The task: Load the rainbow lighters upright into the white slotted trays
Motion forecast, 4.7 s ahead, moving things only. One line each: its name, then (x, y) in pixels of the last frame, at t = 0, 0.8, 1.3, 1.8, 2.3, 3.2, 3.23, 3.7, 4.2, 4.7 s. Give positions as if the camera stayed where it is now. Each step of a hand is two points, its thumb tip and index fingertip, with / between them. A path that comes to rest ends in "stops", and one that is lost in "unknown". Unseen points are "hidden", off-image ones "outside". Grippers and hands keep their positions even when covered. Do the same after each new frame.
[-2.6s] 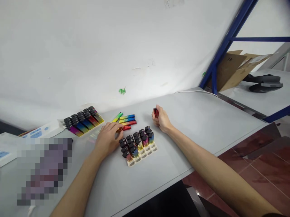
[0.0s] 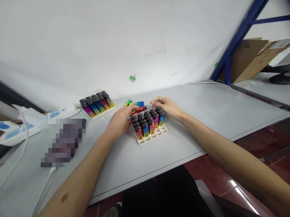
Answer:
red-gold lighter: (140, 110) (157, 100) (160, 101) (161, 101) (161, 102) (167, 106) (165, 107) (158, 123) stops
left hand: (129, 119)/(139, 109) (138, 116)/(138, 103) (139, 116)/(138, 102) (136, 116)/(138, 108) (134, 117)/(135, 111) (134, 120)/(136, 111) (134, 119)/(136, 112) (134, 119)/(137, 113) (133, 118)/(137, 114) (137, 111)/(138, 108)
right hand: (152, 103)/(151, 104) (154, 96)/(158, 99) (161, 88)/(162, 104) (160, 93)/(163, 104) (160, 94)/(163, 105) (166, 96)/(167, 97) (165, 98)/(166, 98) (158, 125)/(156, 118) (158, 126)/(158, 119) (156, 98)/(156, 104)

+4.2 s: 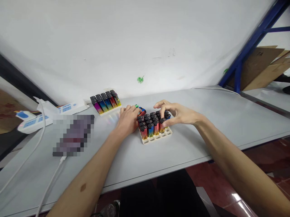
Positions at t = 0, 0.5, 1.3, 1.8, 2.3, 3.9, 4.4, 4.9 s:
red-gold lighter: (142, 113) (143, 109) (167, 102) (167, 101) (170, 102) (170, 121) (168, 123) (169, 123)
left hand: (139, 118)/(142, 115) (143, 111)/(144, 109) (137, 118)/(139, 108) (136, 120)/(141, 110) (136, 117)/(142, 110) (137, 118)/(140, 111) (137, 118)/(139, 114) (143, 112)/(143, 110)
right hand: (163, 128)/(163, 121) (163, 100)/(162, 106) (164, 93)/(162, 98) (167, 93)/(164, 104) (168, 96)/(171, 106) (171, 124)/(175, 117) (171, 121)/(176, 118) (155, 113)/(153, 110)

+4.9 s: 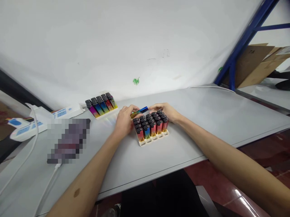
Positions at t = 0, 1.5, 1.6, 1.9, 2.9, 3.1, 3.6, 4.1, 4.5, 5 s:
blue-gold lighter: (141, 111) (164, 104) (164, 104) (164, 102) (144, 137) (142, 138) stops
green-gold lighter: hidden (134, 116) (134, 116) (135, 117) (135, 117) (132, 119) (140, 113) (151, 108) (158, 102) (164, 103)
blue-gold lighter: (135, 112) (135, 112) (135, 112) (135, 112) (135, 122) (134, 121) (136, 114) (137, 112) (131, 109) (130, 115)
left hand: (140, 114)/(139, 112) (133, 117)/(131, 111) (132, 119)/(130, 112) (133, 118)/(133, 117) (134, 118)/(134, 117) (135, 123)/(132, 121) (137, 117)/(138, 116) (140, 115)/(141, 113) (134, 112)/(136, 109) (137, 112)/(132, 119)
right hand: (151, 114)/(149, 112) (163, 97)/(165, 106) (163, 96)/(164, 106) (163, 95)/(159, 101) (145, 141)/(145, 134) (143, 134)/(149, 129) (150, 111)/(149, 110) (153, 100)/(154, 105) (156, 98)/(157, 101) (162, 96)/(166, 106)

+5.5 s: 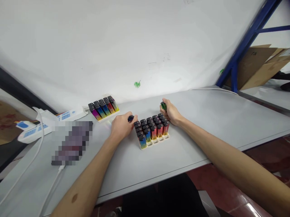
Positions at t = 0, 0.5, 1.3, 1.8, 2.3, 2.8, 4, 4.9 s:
green-gold lighter: (164, 107) (163, 106) (150, 140) stops
blue-gold lighter: (130, 118) (132, 118) (138, 113) (139, 112) (141, 110) (166, 95) (165, 108) (168, 104)
left hand: (135, 116)/(131, 123) (137, 116)/(132, 122) (134, 117)/(140, 112) (136, 117)/(140, 112) (138, 115)/(139, 111) (139, 118)/(139, 118) (137, 121)/(139, 119) (151, 140)/(152, 118)
right hand: (162, 99)/(166, 110) (162, 98)/(160, 109) (151, 139)/(153, 135) (152, 138)/(153, 137) (145, 112)/(144, 109) (161, 95)/(163, 96) (164, 102)/(166, 113) (167, 97)/(167, 99)

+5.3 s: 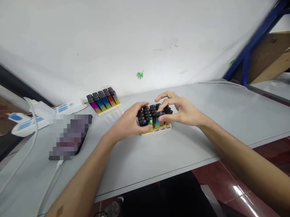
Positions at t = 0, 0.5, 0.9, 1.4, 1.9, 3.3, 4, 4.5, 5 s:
left hand: (151, 126)/(149, 105) (157, 129)/(149, 101) (157, 125)/(149, 101) (156, 126)/(144, 97) (156, 130)/(147, 108) (154, 127)/(147, 110) (156, 126)/(147, 109) (156, 125)/(146, 112) (156, 126)/(145, 112)
right hand: (159, 122)/(160, 115) (156, 124)/(156, 114) (154, 122)/(153, 103) (155, 126)/(155, 96) (158, 129)/(156, 111) (156, 127)/(156, 111) (156, 127)/(154, 109) (156, 126)/(157, 110) (156, 126)/(155, 108)

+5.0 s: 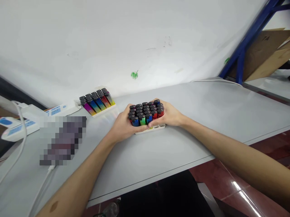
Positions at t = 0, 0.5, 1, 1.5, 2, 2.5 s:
blue-gold lighter: (150, 119) (149, 118) (150, 117) (150, 119) (152, 117) (152, 113)
left hand: (150, 127)/(139, 113) (149, 126)/(140, 110) (149, 127)/(141, 112) (150, 130)/(141, 107) (151, 128)/(141, 109) (149, 125)/(141, 112)

